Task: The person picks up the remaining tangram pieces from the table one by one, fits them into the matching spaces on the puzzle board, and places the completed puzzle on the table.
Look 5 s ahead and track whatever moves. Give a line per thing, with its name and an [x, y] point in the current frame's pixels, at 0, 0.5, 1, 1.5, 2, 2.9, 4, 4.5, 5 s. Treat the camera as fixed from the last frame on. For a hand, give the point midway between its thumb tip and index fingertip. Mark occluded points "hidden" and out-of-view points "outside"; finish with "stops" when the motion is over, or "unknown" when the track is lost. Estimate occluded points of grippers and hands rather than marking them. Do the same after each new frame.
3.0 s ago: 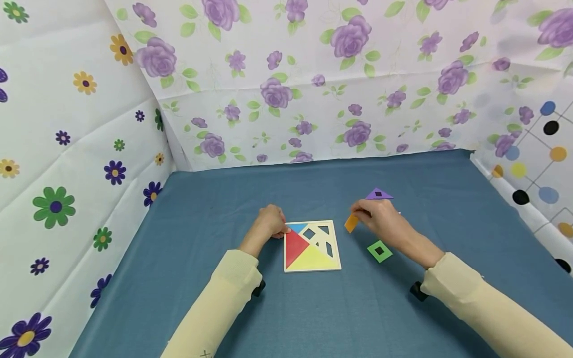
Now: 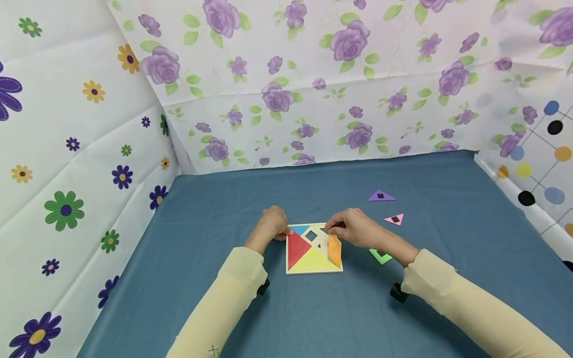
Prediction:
right hand: [323, 230] [322, 230] [322, 230] [321, 231] [319, 232] [318, 235] [319, 235] [325, 233] [340, 234]

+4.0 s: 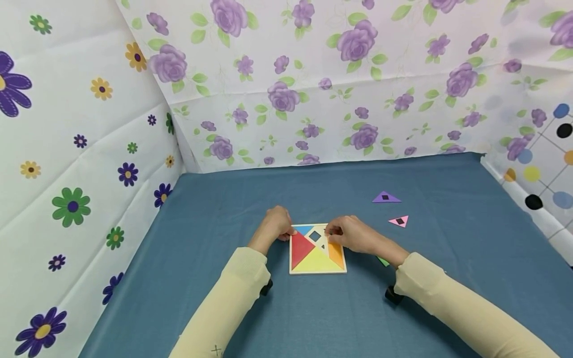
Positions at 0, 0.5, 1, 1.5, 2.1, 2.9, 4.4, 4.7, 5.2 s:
right hand: [323, 236] [329, 234] [344, 235] [358, 238] [374, 243] [376, 252] stops

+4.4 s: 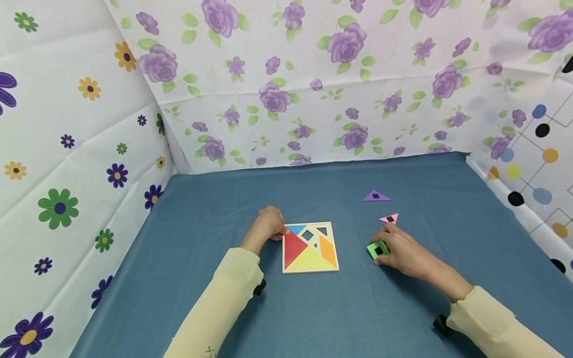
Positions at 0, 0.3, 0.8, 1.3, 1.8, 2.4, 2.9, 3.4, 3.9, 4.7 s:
green square tangram piece: [378, 251] [378, 250] [376, 253] [377, 257] [376, 260] [374, 263] [380, 260] [380, 258] [378, 255] [363, 237]
right hand: [366, 251] [366, 252] [366, 251] [368, 250] [371, 257] [370, 260] [371, 259] [373, 251] [374, 248] [364, 233]

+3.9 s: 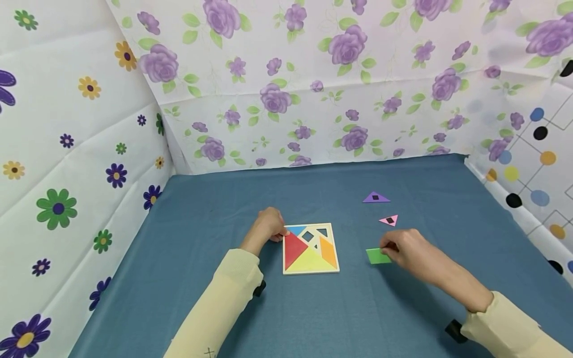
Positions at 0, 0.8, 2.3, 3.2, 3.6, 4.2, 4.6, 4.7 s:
green square tangram piece: [379, 256] [364, 238] [339, 227] [314, 229] [309, 232] stops
right hand: [374, 249] [365, 234] [341, 222] [314, 225] [310, 227] stops

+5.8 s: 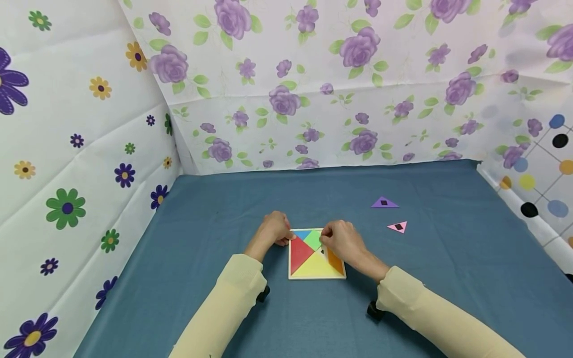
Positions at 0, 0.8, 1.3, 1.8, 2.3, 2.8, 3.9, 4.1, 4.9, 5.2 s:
right hand: [317, 236] [316, 236] [324, 232] [343, 230] [365, 227] [386, 220] [390, 223] stops

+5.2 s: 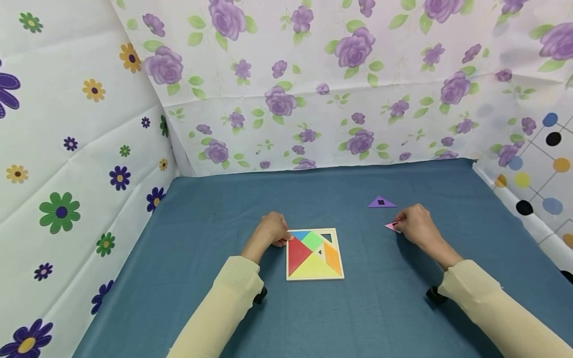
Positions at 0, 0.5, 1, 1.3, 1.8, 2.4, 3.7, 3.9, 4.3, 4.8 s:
small pink triangle tangram piece: [393, 227] [392, 225] [390, 227] [389, 227] [392, 228] [384, 223] [349, 228] [343, 231] [332, 236] [325, 246]
right hand: [389, 223] [387, 226] [387, 226] [387, 224] [388, 220] [382, 218] [347, 220] [341, 222] [328, 228] [319, 235]

